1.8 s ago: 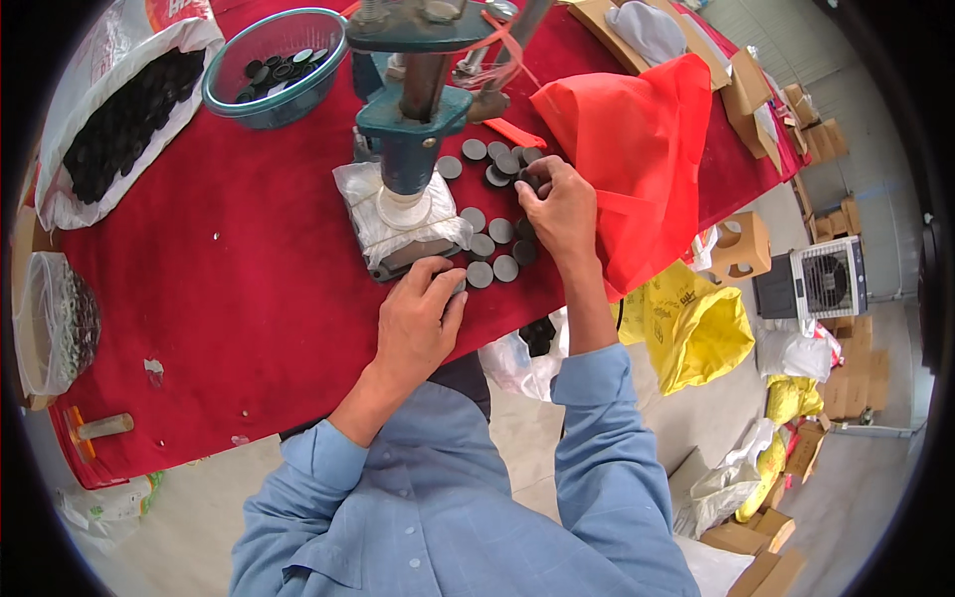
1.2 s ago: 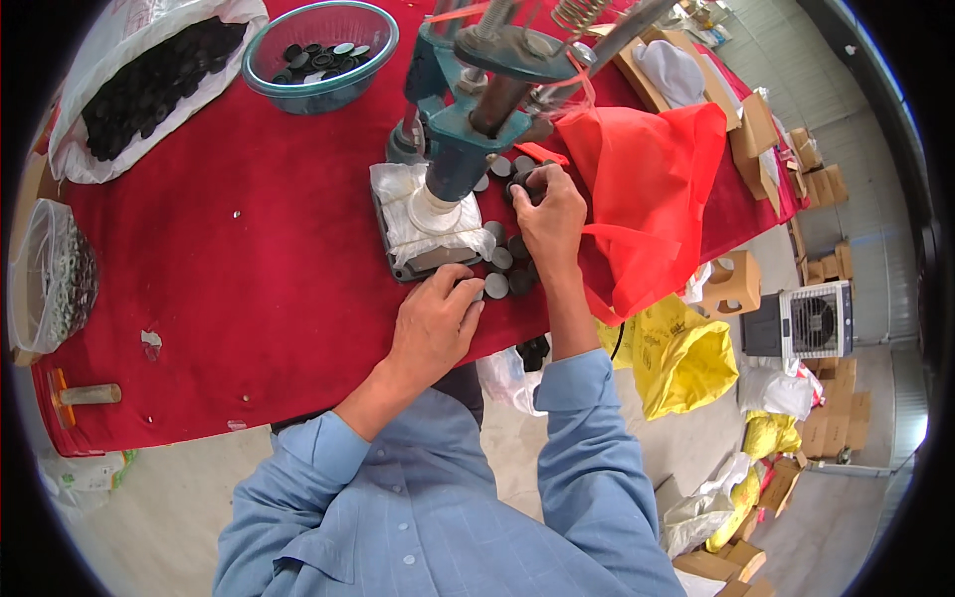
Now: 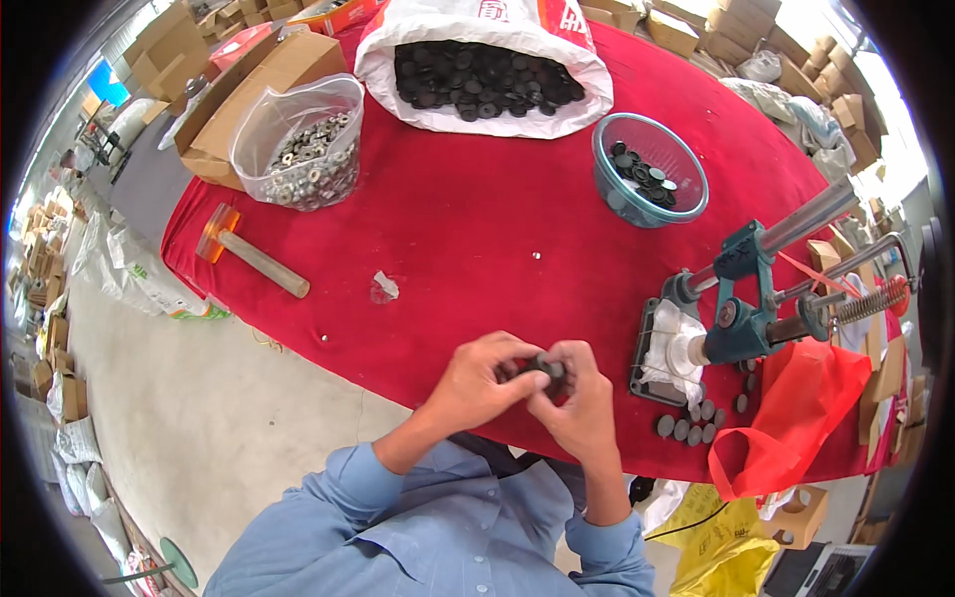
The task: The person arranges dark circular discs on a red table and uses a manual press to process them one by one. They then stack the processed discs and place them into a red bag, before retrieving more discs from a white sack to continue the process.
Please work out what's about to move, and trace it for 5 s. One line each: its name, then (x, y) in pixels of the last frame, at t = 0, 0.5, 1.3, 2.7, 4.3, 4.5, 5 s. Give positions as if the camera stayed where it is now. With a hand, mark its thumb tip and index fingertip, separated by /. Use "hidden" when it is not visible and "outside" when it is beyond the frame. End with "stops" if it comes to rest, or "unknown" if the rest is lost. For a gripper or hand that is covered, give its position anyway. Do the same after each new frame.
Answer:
stack of dark discs: (546, 373) (502, 366) (476, 352) (467, 366) (484, 393) (512, 407) (523, 425)
left hand: (537, 380)/(540, 356) (487, 352)/(487, 341) (415, 343)/(420, 325) (457, 383)/(463, 343) (466, 346)/(510, 357) (486, 360)/(531, 372) (512, 370)/(547, 395)
right hand: (532, 385)/(552, 360) (501, 378)/(510, 342) (478, 369)/(482, 330) (472, 384)/(472, 346) (491, 413)/(494, 366) (510, 426)/(523, 383) (520, 446)/(537, 412)

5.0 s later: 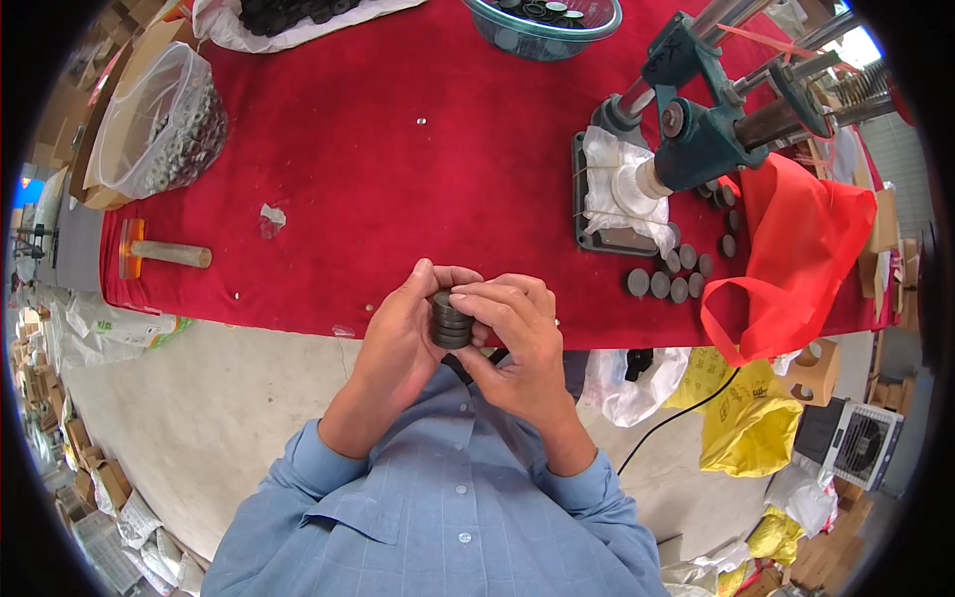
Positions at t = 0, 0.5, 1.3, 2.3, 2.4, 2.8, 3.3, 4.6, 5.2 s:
stack of dark discs: (451, 319) (454, 322) (457, 330) (463, 337) (459, 335) (442, 327) (454, 325) (452, 325) (471, 334)
left hand: (418, 258)/(473, 275) (422, 270)/(475, 273) (437, 332)/(463, 284) (456, 343)/(455, 321) (450, 336)/(451, 314) (418, 314)/(454, 312) (443, 332)/(437, 300) (436, 345)/(459, 279) (461, 349)/(467, 309)
right hand: (460, 346)/(457, 300) (456, 346)/(462, 294) (449, 348)/(465, 296) (471, 345)/(476, 316) (459, 350)/(469, 314) (443, 355)/(456, 299) (464, 340)/(468, 306) (458, 350)/(462, 306) (477, 344)/(486, 314)

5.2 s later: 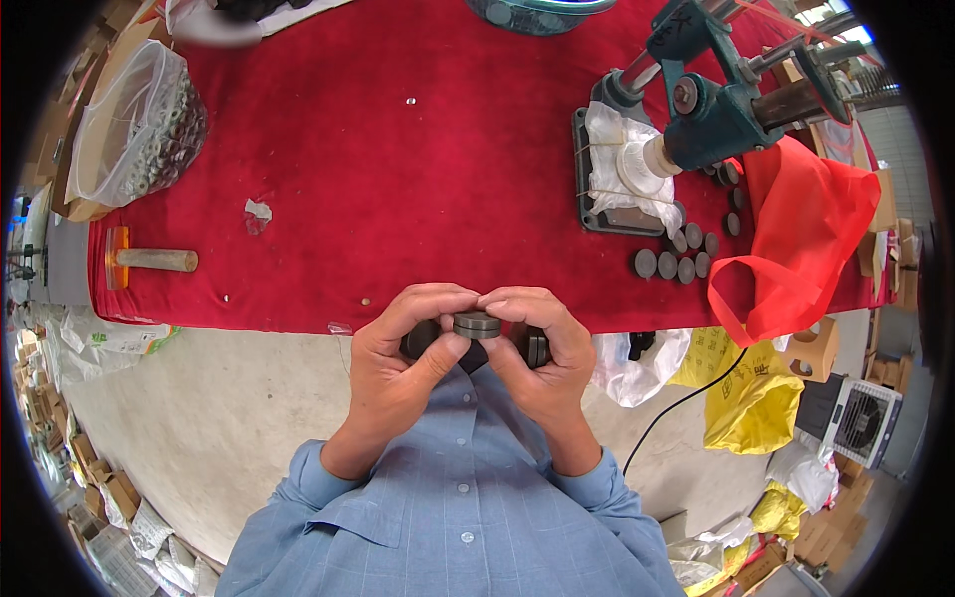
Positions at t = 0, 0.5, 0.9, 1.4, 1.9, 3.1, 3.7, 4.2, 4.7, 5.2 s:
stack of dark discs: (476, 325) (475, 330) (472, 336) (476, 335) (469, 340) (476, 333) (482, 324) (477, 322) (484, 332) (454, 334)
left hand: (466, 342)/(471, 299) (463, 344)/(462, 315) (473, 355)/(456, 311) (463, 350)/(459, 327) (460, 343)/(453, 327) (463, 347)/(466, 314) (467, 338)/(463, 298) (464, 328)/(463, 296) (430, 296)/(463, 284) (423, 290)/(475, 270)
right hand: (482, 335)/(491, 304) (482, 339)/(491, 305) (476, 343)/(481, 314) (479, 341)/(486, 316) (465, 347)/(478, 325) (478, 338)/(477, 303) (498, 301)/(483, 297) (501, 295)/(477, 311) (501, 299)/(470, 297) (447, 353)/(454, 301)

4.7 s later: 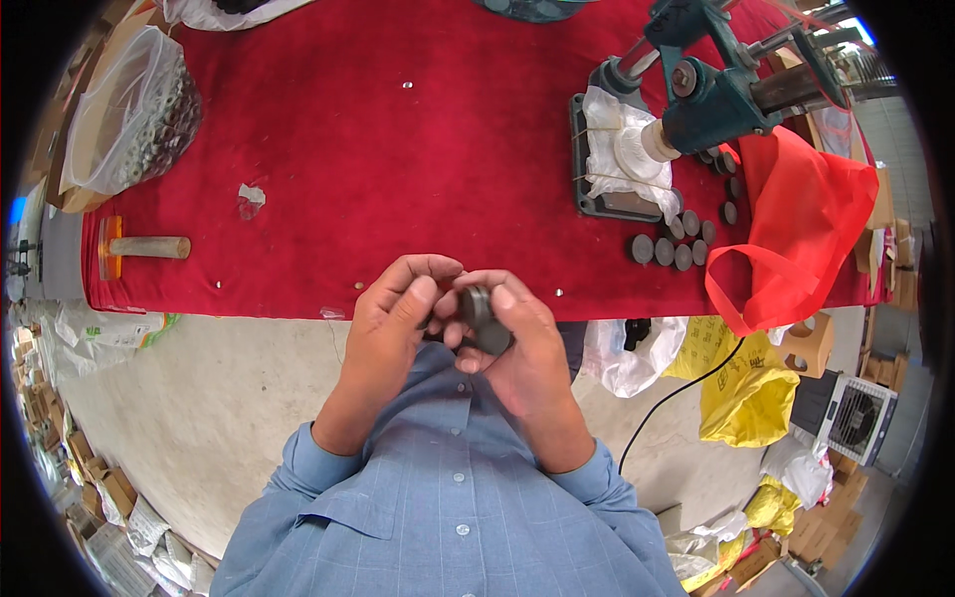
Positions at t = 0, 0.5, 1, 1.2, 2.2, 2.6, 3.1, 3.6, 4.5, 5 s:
stack of dark discs: (479, 316) (448, 319) (476, 318) (473, 318) (515, 329) (661, 335) hidden hidden hidden hidden
group of dark gray discs: (682, 239) (682, 239) (682, 239) (682, 239) (682, 239) (682, 239) (682, 239) (696, 212) (677, 221) (685, 233)
red fabric bag: (800, 221) (800, 221) (800, 221) (800, 221) (800, 221) (800, 221) (800, 221) (809, 216) (781, 232) (781, 232)
left hand: (425, 279)/(457, 268) (418, 272)/(471, 253) (459, 330)/(469, 292) (456, 323)/(466, 289) (489, 323)/(496, 295) (601, 290)/(619, 241) (638, 303)/(665, 233) (671, 282)/(693, 219) (683, 172)/(693, 130) (691, 176)/(685, 129)
right hand: (497, 283)/(465, 281) (442, 339)/(449, 285) (467, 342)/(482, 286) (474, 339)/(476, 288) (500, 338)/(513, 293) (659, 344)/(665, 323) (691, 304)/(692, 278) (752, 260)/(754, 249) (707, 173)/(714, 145) (725, 195)/(717, 175)

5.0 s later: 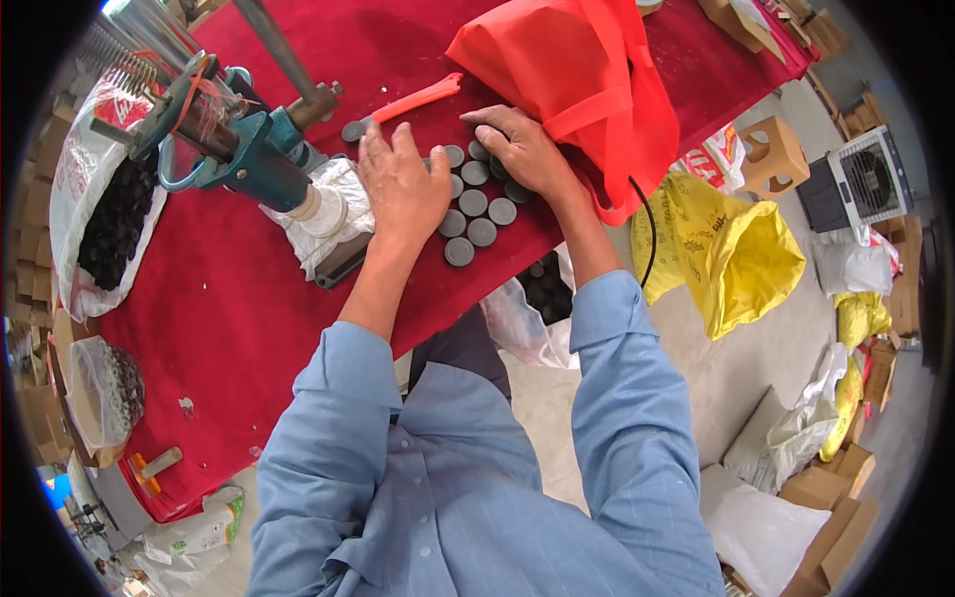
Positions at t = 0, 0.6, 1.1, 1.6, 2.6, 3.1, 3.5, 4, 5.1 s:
group of dark gray discs: (475, 199) (469, 192) (502, 203) (524, 184) (544, 192) (531, 201) (532, 194) (556, 230) hidden
white plastic bag of discs: (534, 306) (534, 306) (534, 306) (534, 306) (534, 306) (542, 284) (526, 285) (545, 297) (539, 297)
left hand: (434, 150)/(397, 119) (439, 155)/(391, 131) (525, 251)/(485, 161) (545, 207)/(501, 138) (528, 154)/(523, 140) (498, 204)/(481, 165) (528, 196)/(503, 144) (564, 249)/(561, 206) (544, 257)/(551, 249)
right hand: (481, 130)/(467, 119) (483, 127)/(468, 124) (510, 161)/(498, 143) (545, 161)/(541, 149) (572, 164)/(568, 153) (475, 301)/(478, 296) (438, 313)/(436, 292) (449, 314)/(452, 296) (587, 280)/(611, 272)

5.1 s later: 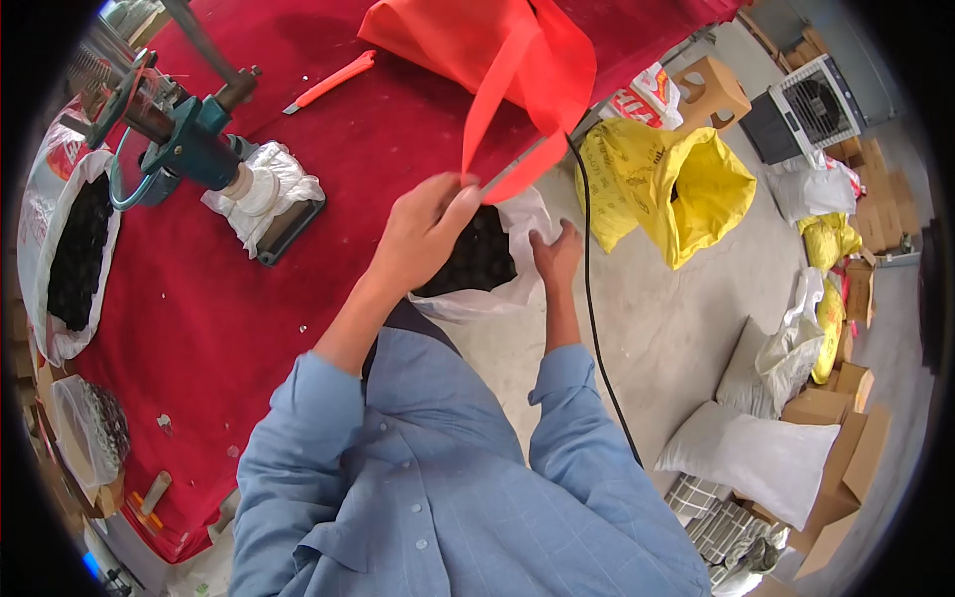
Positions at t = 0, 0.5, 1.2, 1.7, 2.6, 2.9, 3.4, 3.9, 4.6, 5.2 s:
white plastic bag of discs: (485, 254) (473, 249) (459, 261) (370, 361) hidden hidden hidden hidden hidden hidden
handful of black discs: hidden hidden hidden hidden (96, 266) (106, 263) (105, 266) (118, 279) (167, 305) (170, 331)
left hand: (468, 196)/(476, 191) (299, 342)/(318, 329) (272, 393)/(290, 378) (236, 436)/(235, 422) (82, 312)/(82, 317) (104, 282)/(93, 284) (95, 275)/(93, 269) (104, 281)/(108, 274) (166, 315)/(152, 294) (167, 347)/(139, 331)
right hand: (530, 229)/(553, 218) (549, 226)/(557, 227) (463, 316)/(465, 310) (263, 330)/(252, 319) (103, 207)/(104, 178) (109, 247)/(103, 223) (101, 267)/(94, 249) (115, 285)/(100, 267) (172, 314)/(147, 281) (165, 346)/(141, 305)

